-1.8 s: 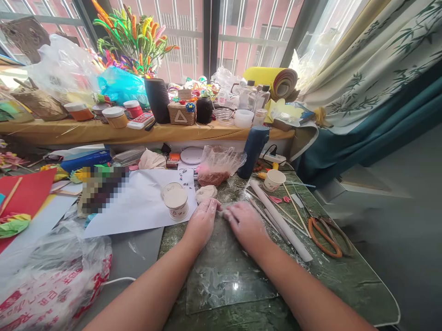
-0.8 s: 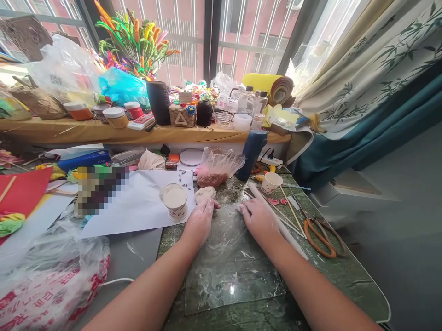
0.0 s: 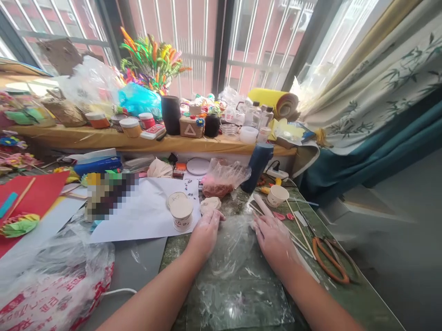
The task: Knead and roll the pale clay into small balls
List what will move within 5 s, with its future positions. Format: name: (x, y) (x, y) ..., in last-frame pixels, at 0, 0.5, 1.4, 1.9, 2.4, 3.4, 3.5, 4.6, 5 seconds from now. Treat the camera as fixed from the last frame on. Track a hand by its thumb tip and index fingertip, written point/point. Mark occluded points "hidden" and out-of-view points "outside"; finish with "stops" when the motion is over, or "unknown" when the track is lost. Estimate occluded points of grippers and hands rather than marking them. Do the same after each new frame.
small lump of pale clay: (254, 223) (225, 246) (224, 250) (234, 232) (236, 233) (232, 232) (240, 227) (259, 220) (241, 233)
right hand: (256, 223)/(251, 218) (237, 247)/(232, 228) (230, 260)/(224, 248) (240, 242)/(236, 228) (242, 231)/(239, 223) (238, 239)/(233, 225) (243, 235)/(240, 221) (258, 234)/(256, 215) (239, 241)/(238, 219)

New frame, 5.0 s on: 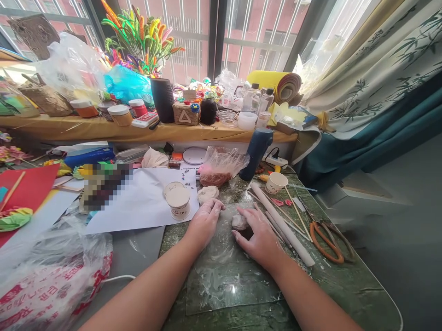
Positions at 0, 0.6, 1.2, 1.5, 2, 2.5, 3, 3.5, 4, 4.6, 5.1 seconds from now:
small lump of pale clay: (239, 222) (242, 224) (242, 231) (248, 216) (229, 220) (228, 219) (227, 217) (223, 225) (228, 224) (220, 226) (259, 214)
left hand: (219, 203)/(223, 210) (219, 203)/(223, 210) (219, 204)/(223, 210) (219, 205)/(223, 211) (219, 204)/(224, 211) (218, 203)/(222, 209) (219, 203)/(223, 199) (218, 202)/(222, 201) stops
right hand: (237, 230)/(235, 209) (241, 227)/(240, 218) (242, 234)/(237, 220) (243, 224)/(245, 207) (227, 227)/(225, 210) unknown

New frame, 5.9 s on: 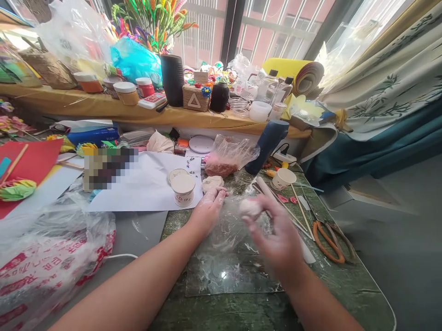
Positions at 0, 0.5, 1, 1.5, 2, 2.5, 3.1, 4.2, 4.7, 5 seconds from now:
small lump of pale clay: (228, 225) (226, 228) (226, 254) (252, 211) (257, 214) (257, 206) (253, 209) (262, 204) (237, 217) (284, 192)

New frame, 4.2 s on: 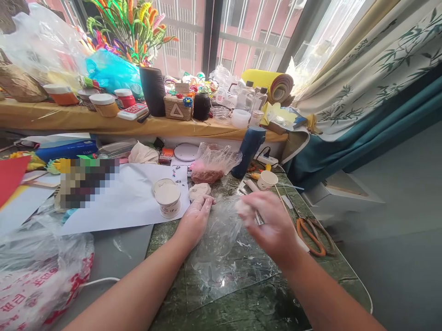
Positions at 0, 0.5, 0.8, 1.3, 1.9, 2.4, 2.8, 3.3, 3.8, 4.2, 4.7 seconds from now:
small lump of pale clay: (245, 210) (225, 224) (263, 196) (222, 224) (237, 210) (227, 219) (261, 187) (227, 218) (225, 230) (216, 235) (240, 212)
right hand: (240, 218)/(238, 203) (225, 229)/(223, 216) (256, 208)/(264, 188) (225, 226)/(221, 222) (241, 221)/(243, 204) (226, 226)/(223, 212) (255, 198)/(262, 182) (226, 223)/(229, 206) (227, 242)/(216, 223) (222, 250)/(207, 234) (240, 219)/(244, 196)

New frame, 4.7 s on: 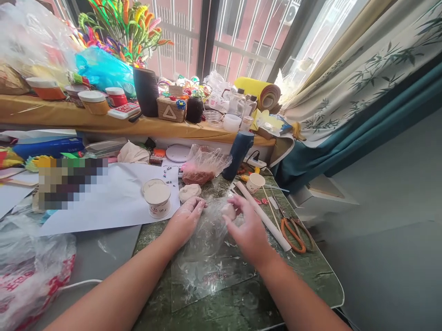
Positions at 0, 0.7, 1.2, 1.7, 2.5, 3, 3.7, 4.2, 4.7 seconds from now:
small lump of pale clay: (228, 212) (214, 222) (214, 220) (210, 224) (210, 224) (210, 224) (205, 232) (211, 226) (211, 225)
left hand: (203, 203)/(205, 208) (203, 204)/(206, 208) (203, 204)/(207, 209) (186, 198)/(193, 202) (182, 195)/(191, 206) (183, 193)/(191, 205) stops
right hand: (228, 219)/(232, 197) (218, 228)/(215, 215) (221, 225)/(222, 208) (218, 172)/(216, 162) (206, 179)/(215, 200) (203, 192)/(211, 212) (198, 209)/(214, 226) (205, 193)/(219, 207) (207, 195)/(220, 211)

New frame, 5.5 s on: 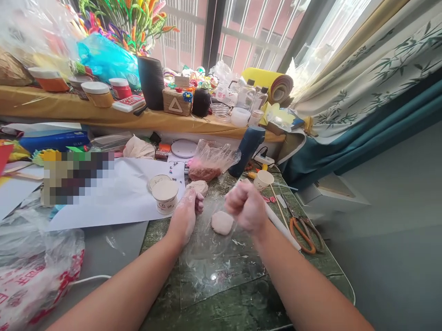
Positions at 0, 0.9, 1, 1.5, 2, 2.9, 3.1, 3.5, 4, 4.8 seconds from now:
left hand: (195, 189)/(203, 201) (194, 188)/(202, 199) (194, 188)/(201, 199) (195, 189)/(201, 199) (199, 190)/(203, 200) (203, 191)/(206, 201) stops
right hand: (230, 190)/(240, 206) (206, 200)/(219, 211) (202, 207)/(217, 216) (223, 198)/(236, 208) (221, 193)/(224, 208) (244, 196)/(239, 192) (221, 240)/(213, 228) (219, 237)/(218, 211) (219, 234)/(216, 212) (216, 238)/(214, 214)

